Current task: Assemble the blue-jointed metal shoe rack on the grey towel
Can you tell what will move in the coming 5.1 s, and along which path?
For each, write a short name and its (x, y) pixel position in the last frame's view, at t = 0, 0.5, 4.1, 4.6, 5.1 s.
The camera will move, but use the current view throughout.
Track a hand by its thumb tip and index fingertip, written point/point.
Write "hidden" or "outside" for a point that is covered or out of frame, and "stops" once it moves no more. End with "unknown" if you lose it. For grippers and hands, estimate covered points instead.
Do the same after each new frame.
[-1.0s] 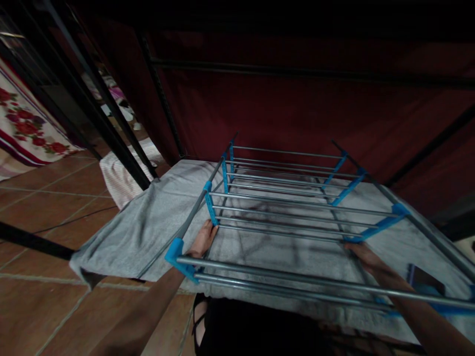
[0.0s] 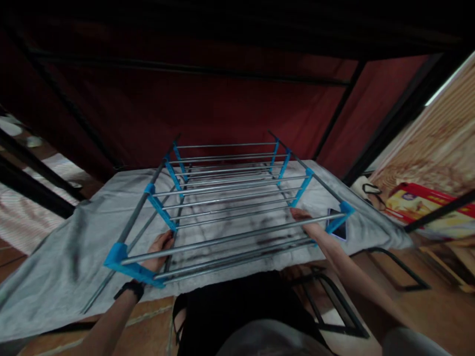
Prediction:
silver metal rod: (125, 257) (125, 257) (257, 265) (262, 256) (254, 257)

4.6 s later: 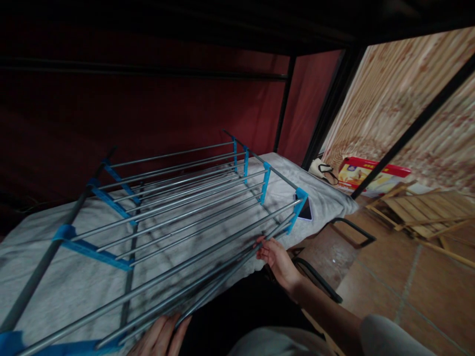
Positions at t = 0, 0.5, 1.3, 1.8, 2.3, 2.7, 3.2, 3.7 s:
silver metal rod: (234, 267) (229, 269) (216, 280) (221, 282) (213, 285) (217, 278) (213, 279) (216, 274)
right hand: (262, 241)/(259, 243) (263, 240)/(260, 241) (263, 242)/(264, 241) (250, 267)/(248, 267) (227, 288)/(215, 281) (225, 276)/(216, 271) stops

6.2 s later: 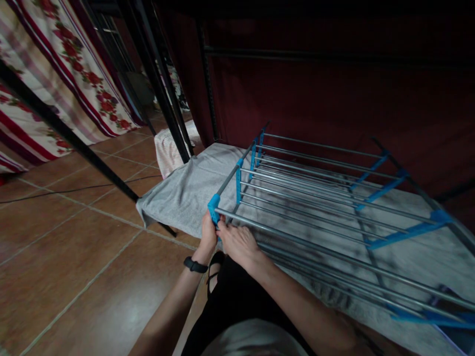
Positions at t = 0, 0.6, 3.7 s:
right hand: (219, 233)/(220, 229) (220, 230)/(222, 224) (226, 226)/(225, 216)

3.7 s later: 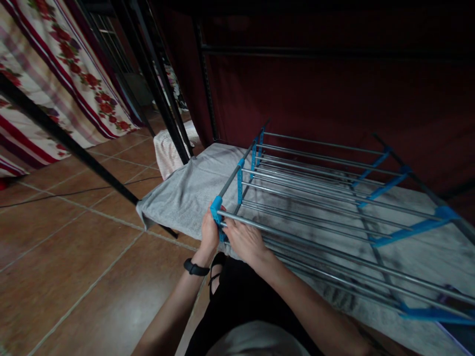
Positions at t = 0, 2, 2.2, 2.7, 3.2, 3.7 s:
left hand: (213, 207)/(222, 213) (230, 236)/(227, 237) (229, 235)/(224, 238) (226, 243)/(225, 238) stops
right hand: (226, 229)/(225, 219) (404, 316)/(403, 301) (403, 314)/(403, 302) (391, 323)/(405, 321) (310, 281)/(301, 266) (312, 282)/(304, 270)

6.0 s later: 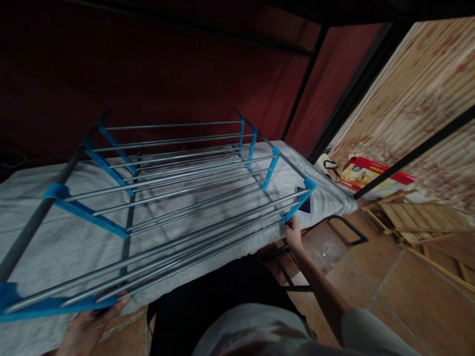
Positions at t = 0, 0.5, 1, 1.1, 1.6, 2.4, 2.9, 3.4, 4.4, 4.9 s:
right hand: (285, 226)/(285, 217) (284, 227)/(284, 216) (284, 227)/(283, 216) (284, 227)/(284, 215) (284, 226)/(282, 216) (285, 226)/(281, 218) (283, 228)/(280, 218) (283, 227)/(279, 219) (278, 229)/(278, 220) (282, 235)/(289, 223)

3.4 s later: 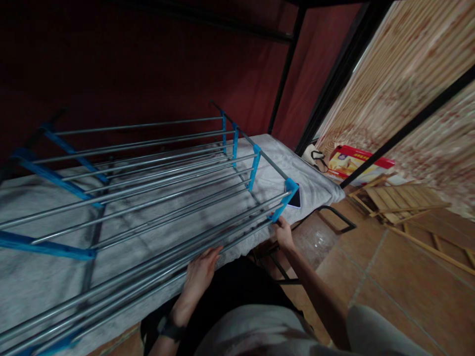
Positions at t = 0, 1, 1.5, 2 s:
left hand: (217, 256)/(223, 248) (216, 257)/(223, 249) (217, 262)/(222, 254) (216, 265)/(221, 257)
right hand: (274, 225)/(269, 217) (269, 228)/(269, 218) (273, 234)/(279, 221) (264, 239)/(264, 229)

